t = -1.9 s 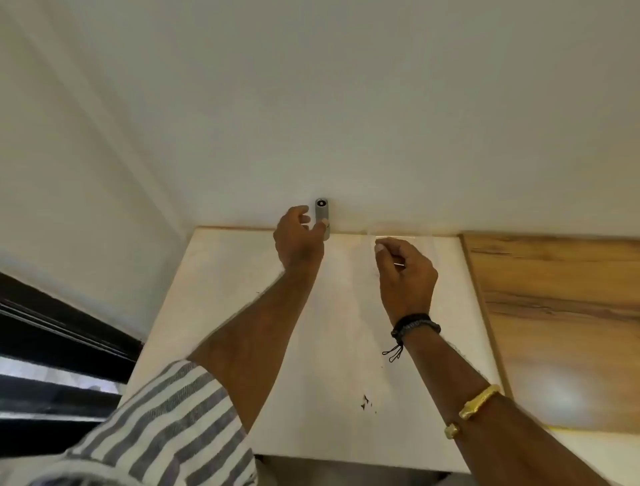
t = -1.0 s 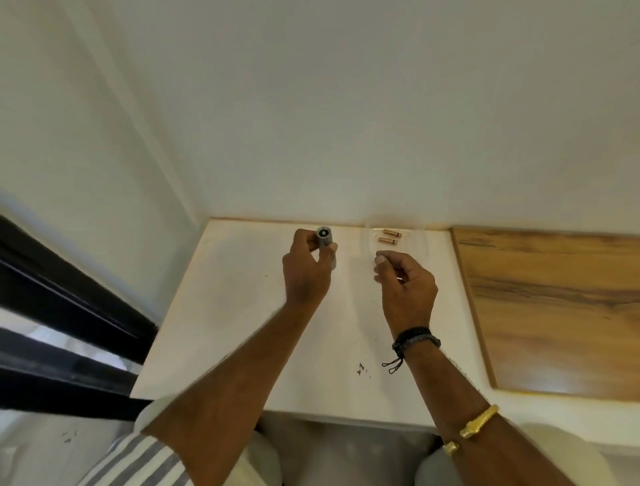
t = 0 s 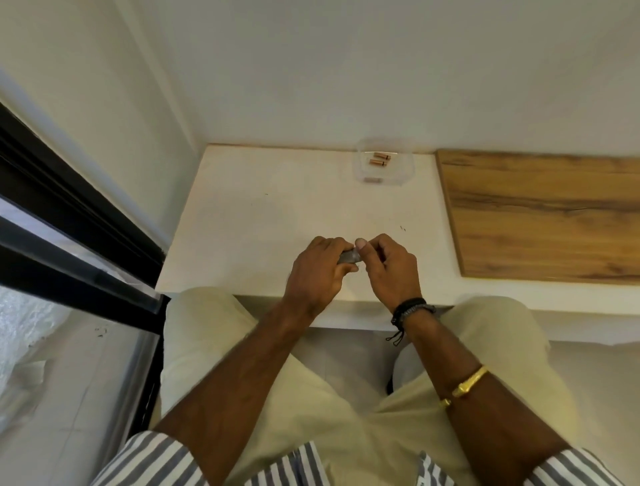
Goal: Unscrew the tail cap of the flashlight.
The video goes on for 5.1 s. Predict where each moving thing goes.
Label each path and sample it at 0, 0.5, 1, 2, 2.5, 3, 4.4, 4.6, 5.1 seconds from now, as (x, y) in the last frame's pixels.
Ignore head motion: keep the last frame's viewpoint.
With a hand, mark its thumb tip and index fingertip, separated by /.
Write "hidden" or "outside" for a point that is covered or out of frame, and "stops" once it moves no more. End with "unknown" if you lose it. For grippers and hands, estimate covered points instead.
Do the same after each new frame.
grey metal flashlight body: (345, 258) (340, 251) (342, 254) (342, 253) (344, 255) (343, 255) (343, 257) (342, 256) (336, 246)
round grey tail cap: (357, 255) (355, 248) (357, 252) (356, 251) (360, 253) (360, 253) (358, 254) (359, 254) (386, 239)
left hand: (356, 261)/(348, 250) (348, 254)/(346, 242) (348, 259)/(346, 244) (347, 260)/(345, 245) (348, 260)/(347, 245) (348, 260)/(346, 246) (348, 261)/(347, 247) (346, 261)/(345, 247) (342, 252)/(339, 241)
right hand: (362, 239)/(365, 253) (356, 242)/(360, 245) (358, 251)/(358, 235) (360, 250)/(359, 236) (358, 254)/(360, 237) (360, 259)/(357, 243) (359, 245)/(363, 240) (360, 252)/(361, 246) (383, 246)/(387, 233)

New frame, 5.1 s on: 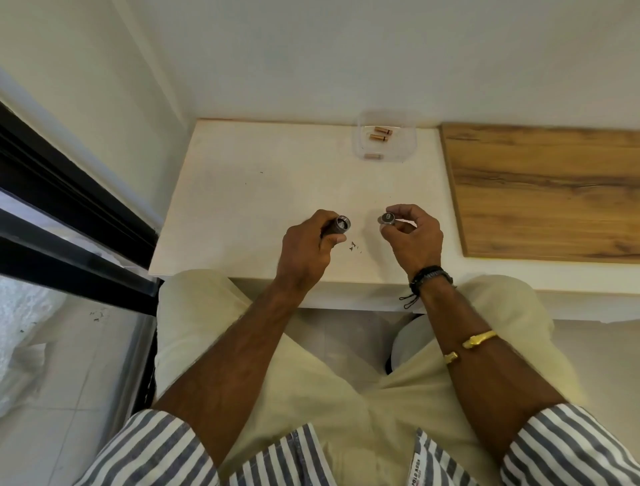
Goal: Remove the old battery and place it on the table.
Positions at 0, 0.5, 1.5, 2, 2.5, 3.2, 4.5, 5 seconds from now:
grey metal flashlight body: (335, 226) (343, 228) (354, 229) (334, 209) (325, 207) stops
black battery holder: hidden hidden hidden (372, 218) (376, 216) (375, 218) (344, 244) (344, 250)
left hand: (341, 232)/(338, 221) (350, 236)/(348, 223) (339, 220)/(357, 216) (327, 218)/(334, 205) (326, 209)/(323, 197) (329, 211)/(311, 184) (341, 235)/(344, 237) (343, 240)/(345, 242)
right hand: (384, 226)/(388, 212) (387, 226)/(395, 218) (364, 227)/(352, 227) (382, 218)/(377, 216) (385, 220)/(382, 217) (384, 221)/(380, 219) (358, 249)/(356, 236) (353, 255)/(347, 235)

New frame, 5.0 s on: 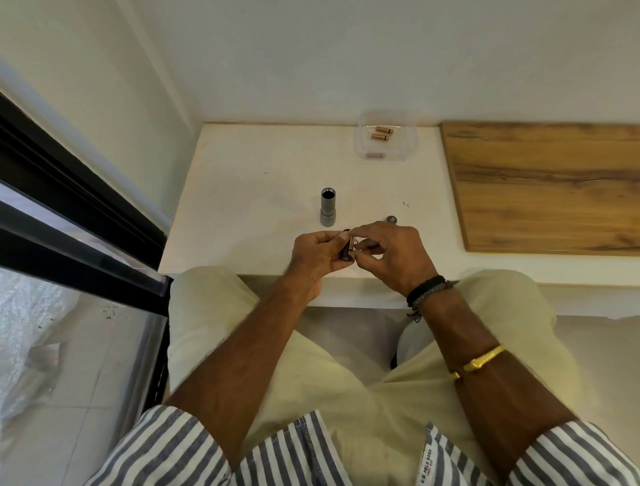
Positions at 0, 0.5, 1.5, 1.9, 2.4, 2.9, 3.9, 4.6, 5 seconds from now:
black battery holder: (347, 246) (344, 237) (347, 234) (349, 234) (353, 237) (362, 241) (353, 240) stops
copper and orange battery: (351, 243) (347, 232) (401, 215) stops
silver and orange battery: hidden hidden (348, 233) (353, 233) hidden hidden (400, 212) (408, 215) (407, 216)
left hand: (346, 235)/(348, 238) (341, 230)/(344, 231) (340, 227)/(352, 229) (345, 231)/(354, 229) (349, 238)/(355, 225) (355, 244)/(362, 228) (353, 236)/(352, 233) (353, 233)/(363, 227) (350, 235)/(355, 227)
right hand: (355, 250)/(349, 231) (357, 246)/(350, 239) (409, 219)/(407, 216) (399, 215)/(400, 209) (362, 233)/(361, 231) (368, 243)/(368, 238) (399, 223)/(407, 215) (411, 216)/(412, 217) (399, 218)/(400, 216)

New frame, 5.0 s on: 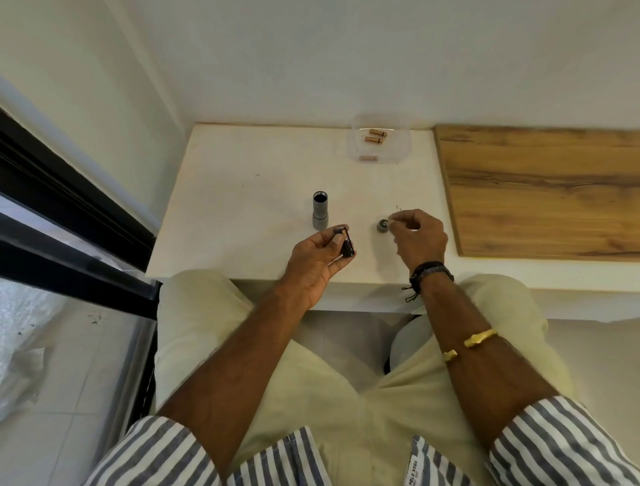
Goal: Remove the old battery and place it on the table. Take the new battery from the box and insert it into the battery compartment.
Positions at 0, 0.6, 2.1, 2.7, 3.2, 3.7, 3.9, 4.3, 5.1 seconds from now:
black battery holder: (345, 243) (347, 242) (347, 237) (350, 233) stops
black and orange battery: (348, 240) hidden (372, 222) (406, 220) stops
left hand: (341, 239)/(347, 232) (347, 245)/(347, 230) (342, 236)/(344, 230) (344, 233)/(350, 229) stops
right hand: (391, 222)/(392, 220) (353, 239)/(353, 234) (383, 224)/(384, 214) (410, 226)/(413, 221) (408, 230)/(408, 224) (393, 173)/(394, 164) (379, 139)/(377, 135) (372, 147)/(365, 148) (373, 157)/(372, 150)

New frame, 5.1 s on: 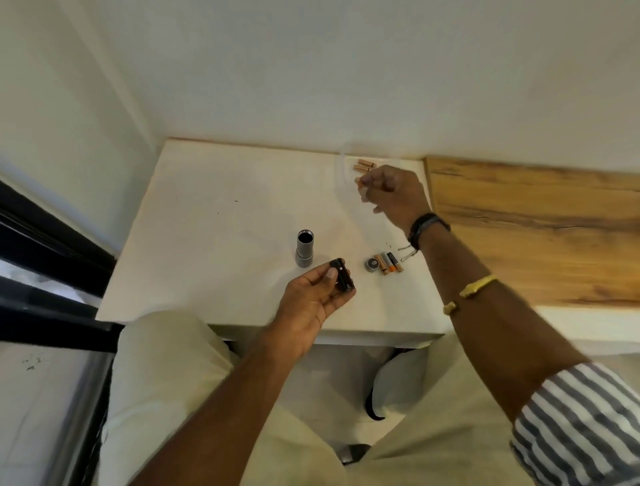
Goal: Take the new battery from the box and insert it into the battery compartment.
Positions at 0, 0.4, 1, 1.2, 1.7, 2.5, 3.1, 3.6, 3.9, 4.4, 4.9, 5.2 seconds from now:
black battery holder: (342, 275) (343, 278) (345, 289) (346, 291) (344, 293) (335, 277) (336, 273) (335, 271) (337, 278) (340, 279) stops
copper-coloured battery: (361, 183) (357, 263) (352, 285) (351, 287) (349, 293) hidden hidden hidden hidden hidden hidden hidden
copper-coloured battery: (362, 168) (362, 168) (362, 168) (362, 168) (362, 168) (362, 168) (362, 168) (364, 161) (368, 196) (349, 281) (343, 283) (343, 284)
left hand: (335, 274)/(341, 267) (337, 278)/(343, 270) (339, 286)/(343, 274) (342, 287)/(345, 276) (341, 287)/(344, 277) (337, 273)/(340, 269) (331, 267)/(342, 267) (327, 263)/(341, 265) (334, 271)/(341, 270) (335, 275)/(344, 272) (337, 284)/(343, 278) (336, 285)/(341, 280)
right hand: (364, 192)/(363, 185) (362, 274)/(365, 261) (361, 279)/(365, 265) (356, 278)/(357, 275) (354, 284)/(351, 279) (370, 214)/(369, 206) (370, 164)/(371, 162) (377, 164)/(374, 162) (379, 207)/(375, 197) (362, 288)/(357, 276) (352, 296)/(344, 291) (352, 295)/(345, 292)

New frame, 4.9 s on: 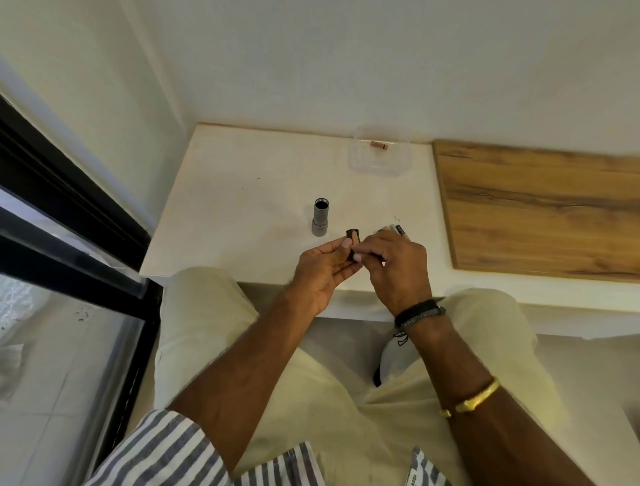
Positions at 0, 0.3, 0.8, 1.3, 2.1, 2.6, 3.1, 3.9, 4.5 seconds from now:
black battery holder: (353, 245) (352, 246) (344, 242) (346, 239) (348, 237) (351, 244) (350, 254) (351, 260) (351, 263)
copper-coloured battery: (379, 145) (379, 145) (379, 145) (379, 145) (383, 136) (380, 202) (358, 256) (354, 263) (355, 263)
left hand: (350, 244)/(355, 240) (349, 246)/(353, 242) (346, 237)/(351, 238) (346, 233)/(351, 234) (344, 232)/(357, 231) (348, 240)/(356, 239) (348, 251)/(351, 248) (348, 256)/(352, 253) (350, 260)/(352, 257)
right hand: (362, 252)/(355, 248) (362, 253)/(356, 250) (376, 226)/(376, 217) (387, 141)/(386, 136) (385, 137)/(384, 134) (386, 206)/(389, 196) (361, 247)/(367, 241) (363, 252)/(357, 245) (360, 256)/(361, 247)

